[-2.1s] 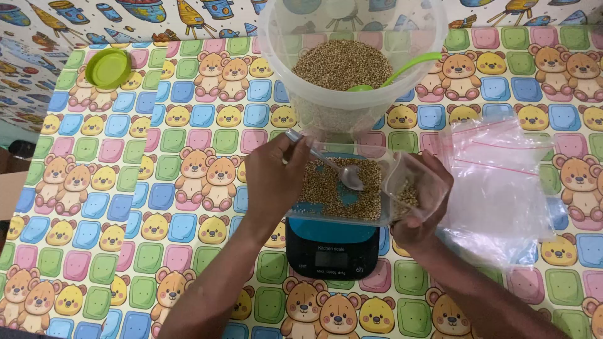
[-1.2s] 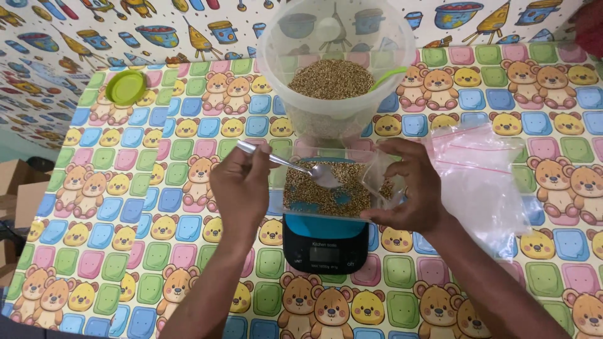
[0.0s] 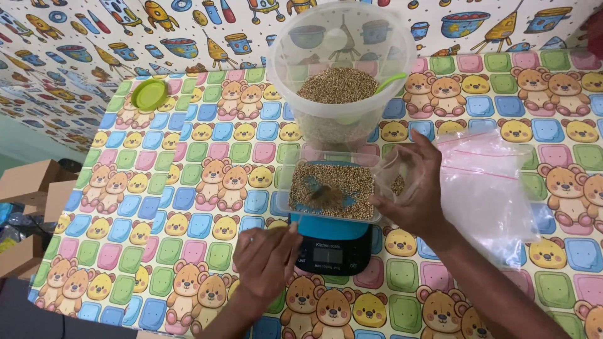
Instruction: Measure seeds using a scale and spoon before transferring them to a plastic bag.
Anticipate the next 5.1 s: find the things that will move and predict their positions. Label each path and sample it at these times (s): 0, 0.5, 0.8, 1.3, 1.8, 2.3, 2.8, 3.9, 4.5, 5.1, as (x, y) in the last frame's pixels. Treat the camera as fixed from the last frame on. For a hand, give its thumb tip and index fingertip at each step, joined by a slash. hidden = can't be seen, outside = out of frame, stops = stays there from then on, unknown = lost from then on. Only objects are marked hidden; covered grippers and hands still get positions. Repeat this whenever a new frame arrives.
metal spoon: (307, 209) (309, 204) (279, 188) (277, 188) (287, 184) (311, 178) (282, 184) (325, 183) (301, 193) (296, 174)
small clear plastic bag with seeds: (399, 177) (390, 183) (386, 185) (383, 186) stops
left hand: (298, 232)/(294, 224) (304, 226)/(301, 221) (272, 207)/(272, 198) (264, 200)/(266, 192) (264, 182)/(270, 177) (284, 169)/(293, 169) (255, 181)/(262, 181) (300, 175)/(307, 181) (279, 185)/(285, 187) (265, 163)/(277, 164)
right hand: (373, 199)/(413, 133) (367, 206)/(411, 153) (362, 213)/(404, 150) (370, 221)/(397, 150) (368, 240)/(395, 154) (371, 236)/(386, 157) (367, 232)/(384, 156) stops

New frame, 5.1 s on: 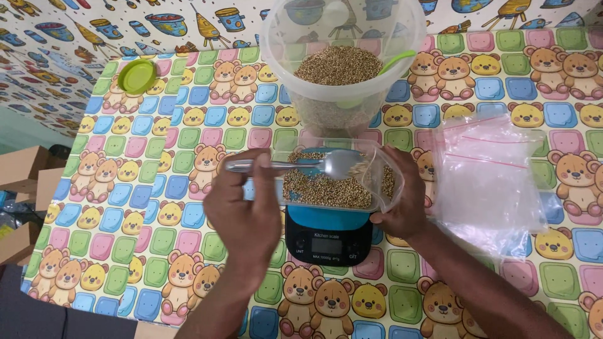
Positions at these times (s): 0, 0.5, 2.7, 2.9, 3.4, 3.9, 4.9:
metal spoon: (293, 166) (274, 172) (299, 186) (277, 176) (320, 167) (277, 176) (298, 169)
left hand: (259, 154)/(272, 155) (241, 173)/(248, 171) (277, 177)/(284, 179) (250, 167)/(261, 166) (303, 161)/(302, 154) (248, 178)/(257, 175) (267, 163)/(278, 166)
right hand: (366, 228)/(386, 148) (370, 225)/(386, 145) outside/(597, 137) (556, 190)/(538, 138) (371, 236)/(401, 146) (372, 225)/(387, 147) (365, 227)/(384, 152)

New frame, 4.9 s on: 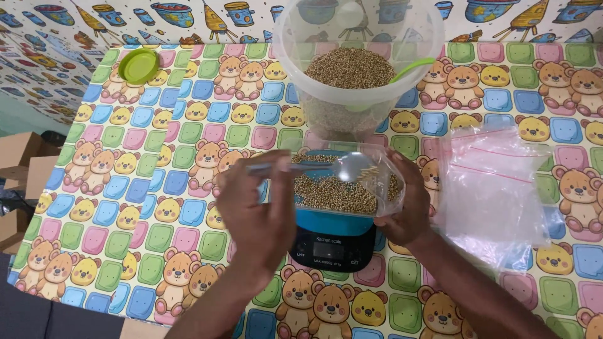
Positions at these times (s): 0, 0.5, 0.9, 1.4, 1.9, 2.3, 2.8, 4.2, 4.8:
metal spoon: (311, 167) (271, 166) (288, 186) (279, 162) (276, 172) (297, 187) (282, 167) (283, 166) (291, 169)
left hand: (280, 159)/(290, 163) (243, 162)/(252, 166) (264, 172)/(270, 177) (249, 148)/(264, 150) (242, 171)/(252, 167) (277, 178)/(281, 177) (252, 157)/(265, 157) (256, 152)/(268, 154) (259, 164)/(268, 162)

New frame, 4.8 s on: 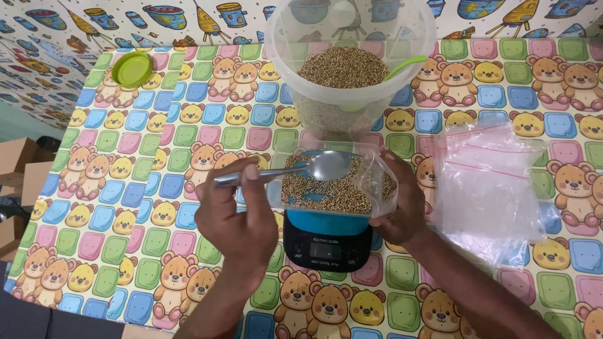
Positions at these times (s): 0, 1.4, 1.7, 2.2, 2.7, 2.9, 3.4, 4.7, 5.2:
metal spoon: (285, 171) (313, 176) (284, 172) (303, 184) (300, 168) (331, 176) (303, 178) (276, 164) (315, 189)
left hand: (252, 168)/(262, 165) (281, 168)/(288, 169) (254, 166)/(264, 165) (281, 169)/(290, 173) (273, 155)/(284, 158) (299, 165)/(306, 169) (283, 166)/(287, 166) (244, 157)/(254, 155) (296, 171)/(302, 172)

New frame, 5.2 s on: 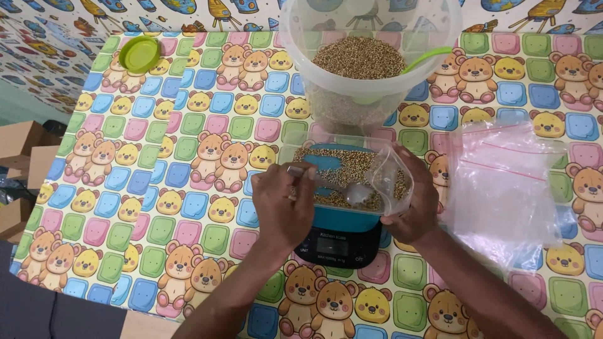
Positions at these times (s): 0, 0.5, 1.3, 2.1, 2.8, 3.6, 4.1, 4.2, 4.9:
metal spoon: (328, 184) (288, 156) (300, 172) (293, 153) (302, 165) (290, 155) (302, 155) (294, 156) (323, 179)
left hand: (309, 164)/(315, 166) (260, 141)/(273, 146) (280, 154)/(285, 162) (266, 137)/(280, 141) (277, 153)/(286, 154) (263, 139)/(276, 141) (271, 145)/(280, 144) (264, 144)/(274, 143) (299, 156)/(305, 167)

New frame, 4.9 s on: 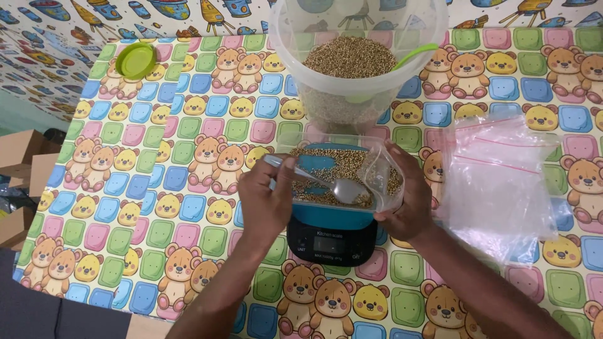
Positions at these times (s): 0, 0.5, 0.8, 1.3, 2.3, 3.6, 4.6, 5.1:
metal spoon: (317, 179) (292, 151) (307, 159) (324, 169) (342, 170) (287, 152) (322, 182) (287, 159)
left hand: (292, 157)/(298, 167) (263, 137)/(277, 141) (271, 147)/(282, 150) (305, 156)/(310, 161) (312, 156)/(317, 165) (257, 134)/(271, 141) (300, 161)/(305, 170) (258, 143)/(271, 147)

